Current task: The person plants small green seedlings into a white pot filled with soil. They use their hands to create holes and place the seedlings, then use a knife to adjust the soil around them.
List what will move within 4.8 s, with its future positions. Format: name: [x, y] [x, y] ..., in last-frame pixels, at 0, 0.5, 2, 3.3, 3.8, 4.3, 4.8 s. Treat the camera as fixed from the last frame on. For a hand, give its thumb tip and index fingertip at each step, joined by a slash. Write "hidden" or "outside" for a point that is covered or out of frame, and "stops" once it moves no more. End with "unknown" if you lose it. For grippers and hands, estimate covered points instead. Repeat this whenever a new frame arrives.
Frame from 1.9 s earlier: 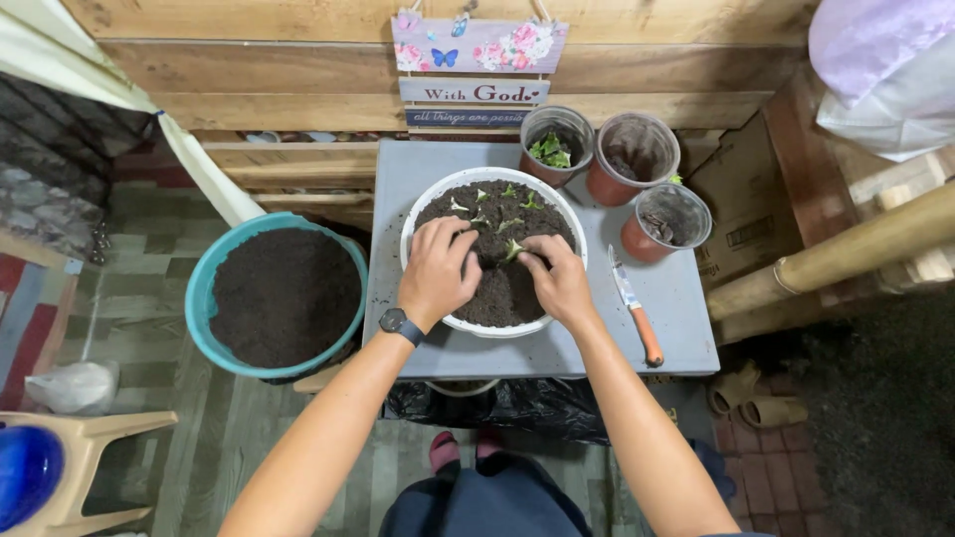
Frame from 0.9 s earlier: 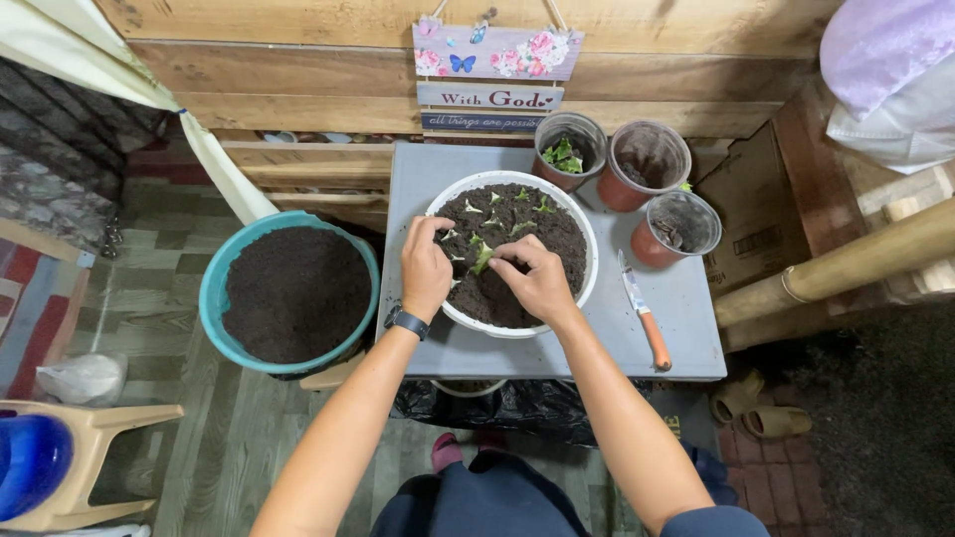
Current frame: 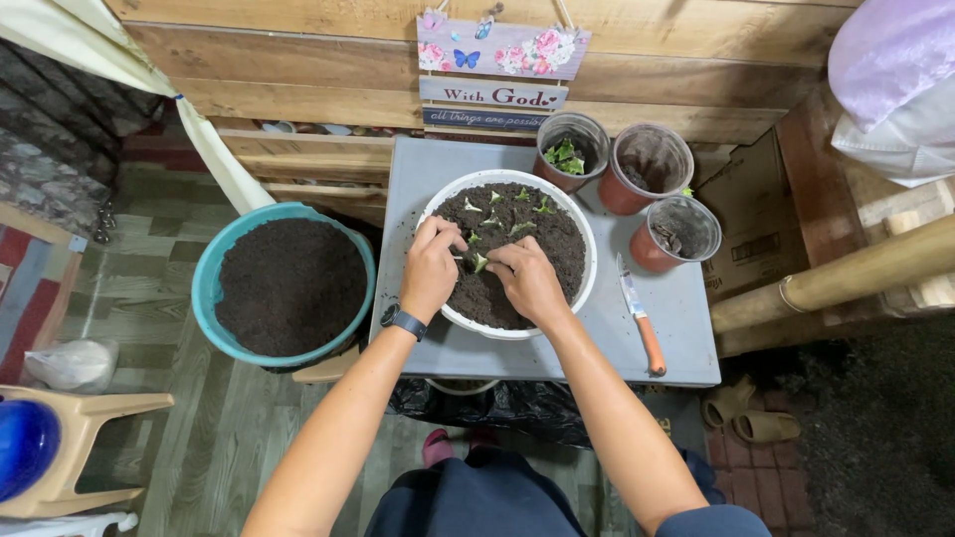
small green seedling: hidden hidden hidden hidden [510, 227] [501, 242] [498, 242]
left hand: [444, 246]/[459, 245] [445, 247]/[460, 246] [460, 261]/[477, 244] [463, 225]/[476, 216] [450, 224]/[469, 216] [460, 240]/[475, 241] [444, 234]/[466, 228]
right hand: [491, 268]/[488, 258] [486, 277]/[486, 255] [510, 266]/[503, 254] [563, 129]/[565, 128] [522, 232]/[525, 222] [514, 250]/[512, 239] [511, 254]/[509, 241]

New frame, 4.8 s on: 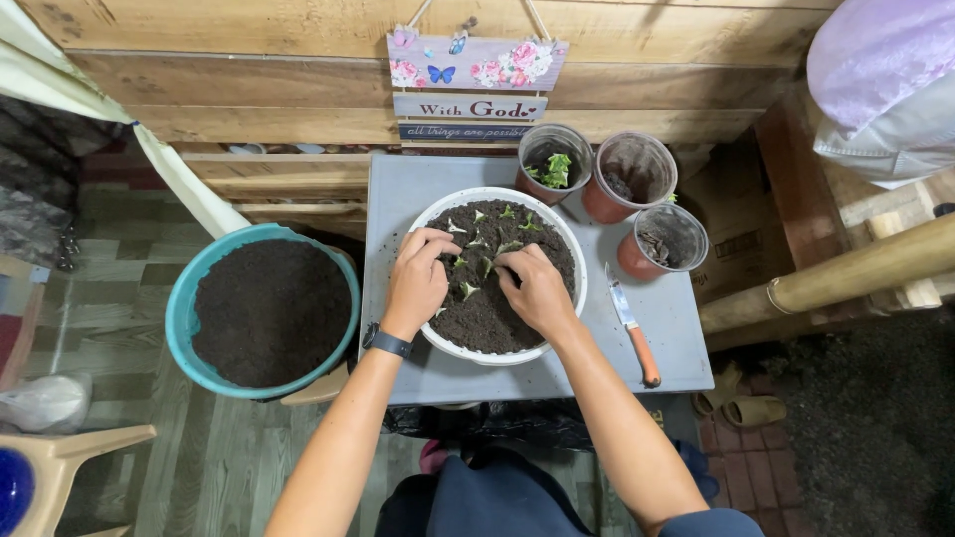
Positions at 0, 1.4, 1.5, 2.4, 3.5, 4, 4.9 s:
left hand: [433, 259]/[455, 252] [458, 277]/[468, 271] [461, 277]/[470, 268] [472, 282]/[467, 280] [451, 266]/[454, 267] [453, 268]/[457, 271] [446, 263]/[452, 262]
right hand: [501, 275]/[499, 263] [510, 299]/[521, 264] [502, 286]/[506, 256] [492, 275]/[492, 263] [496, 278]/[505, 258] [495, 280]/[499, 271] [526, 287]/[522, 275]

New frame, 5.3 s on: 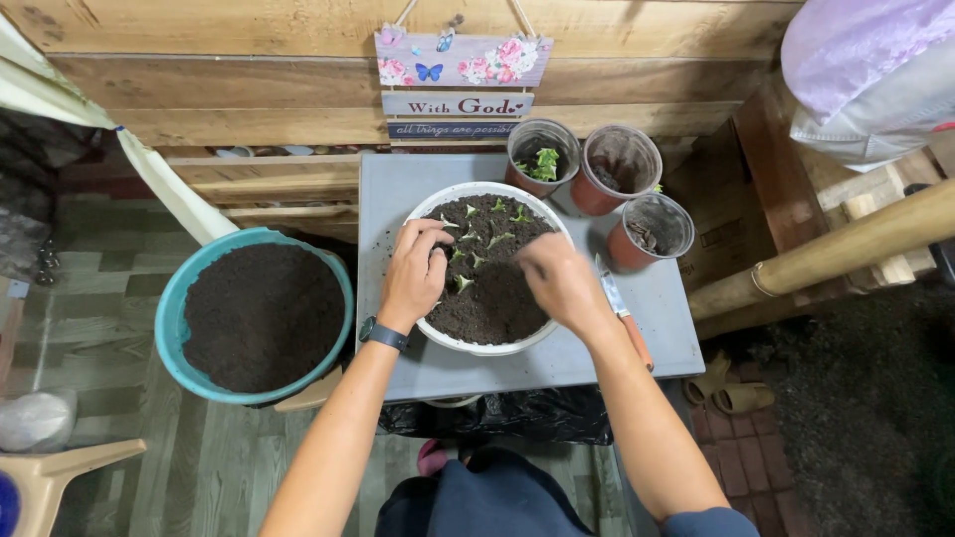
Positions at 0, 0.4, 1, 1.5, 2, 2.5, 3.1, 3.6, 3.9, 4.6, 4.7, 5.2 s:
knife with orange handle: [621, 310] [624, 306] [630, 299] [540, 278] [549, 272] [543, 262] [531, 260] [524, 243] [520, 246] [535, 256] stops
right hand: [525, 266]/[521, 259] [569, 276]/[566, 266] [626, 311]/[636, 320] [545, 293]/[551, 282] [554, 292]/[560, 278] [549, 278]/[556, 266] [533, 282]/[539, 269] [511, 258]/[516, 254] [509, 261]/[512, 251] [512, 271]/[515, 262] [506, 278]/[514, 270] [510, 268]/[506, 258]

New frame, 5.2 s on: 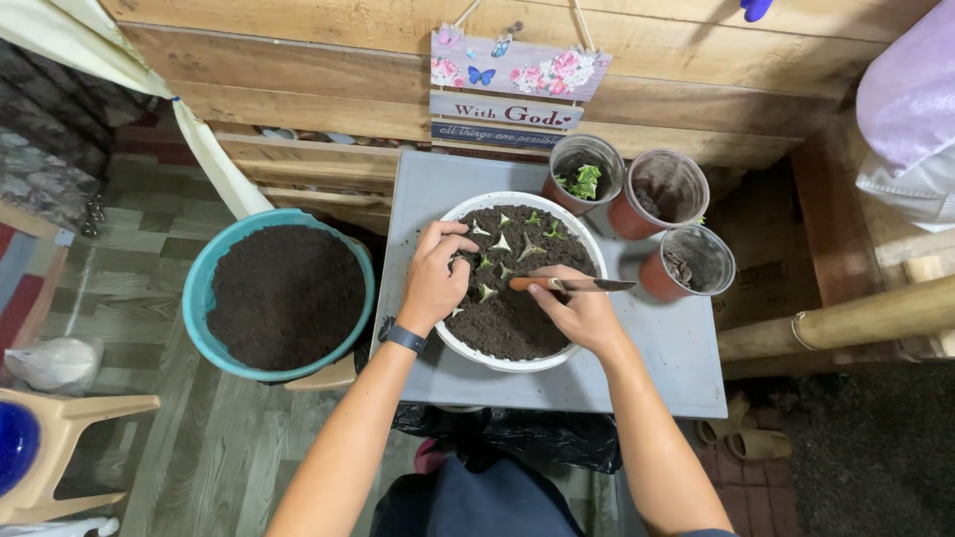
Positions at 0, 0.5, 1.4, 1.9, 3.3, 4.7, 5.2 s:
knife with orange handle: [557, 283] [557, 286] [548, 264] [542, 260] [526, 232] [517, 232] [493, 192]
left hand: [457, 259]/[471, 252] [459, 261]/[472, 253] [481, 280]/[493, 279] [458, 261]/[469, 255] [449, 256]/[463, 247] [446, 256]/[456, 234] [452, 256]/[459, 242]
right hand: [533, 289]/[531, 279] [531, 293]/[531, 277] [526, 268]/[526, 255] [519, 264]/[513, 254] [503, 235]/[493, 229] [494, 237]/[482, 233] [473, 205]/[473, 207]

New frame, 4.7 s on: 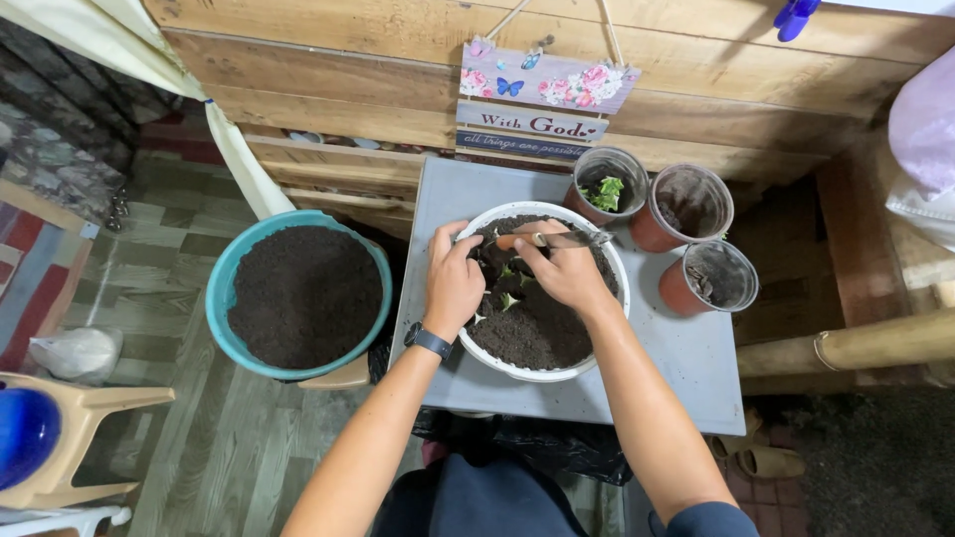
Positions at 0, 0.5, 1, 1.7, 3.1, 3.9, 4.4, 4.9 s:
knife with orange handle: [542, 240] [519, 200] [543, 206] [534, 217] [544, 227] [547, 208] [550, 211] [578, 200]
right hand: [519, 245]/[507, 241] [499, 212]/[498, 215] [513, 216]/[507, 220] [514, 219]/[513, 214] [520, 230]/[520, 225] [529, 212]/[525, 212] [528, 216]/[526, 216] [557, 202]/[550, 208]

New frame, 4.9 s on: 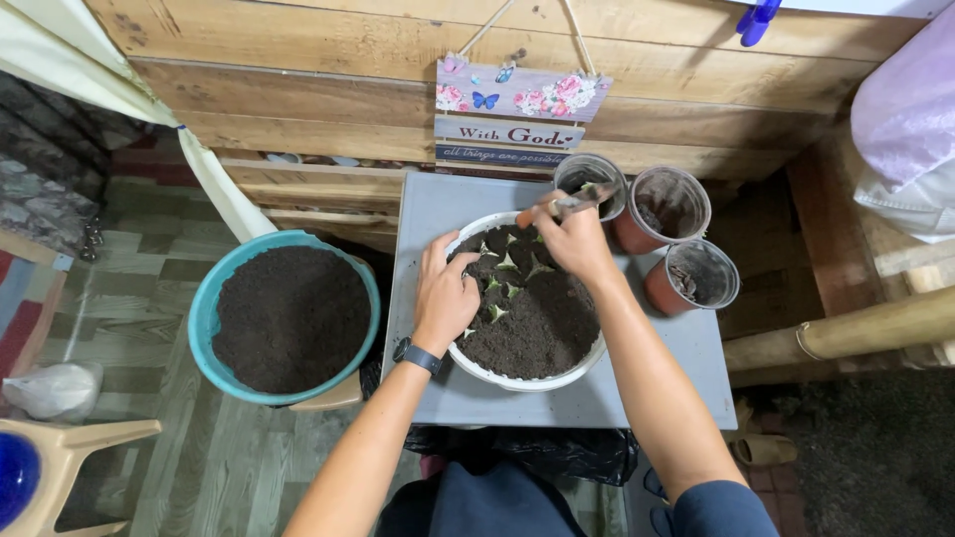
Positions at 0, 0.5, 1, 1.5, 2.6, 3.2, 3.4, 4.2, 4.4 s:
knife with orange handle: [558, 206] [547, 222] [544, 213] [553, 227] [550, 235] [550, 216] [534, 217] [522, 219] [517, 222]
left hand: [467, 279]/[476, 259] [467, 279]/[476, 262] [467, 280]/[476, 263] [467, 280]/[478, 263] [466, 280]/[477, 263] [484, 288]/[496, 268] stops
right hand: [538, 208]/[531, 215] [526, 226]/[523, 225] [522, 222]/[515, 220] [536, 239]/[530, 238] [528, 244]/[523, 244] [525, 224]/[523, 224] [506, 230]/[507, 231] [501, 236]/[503, 239] [500, 240]/[516, 243]

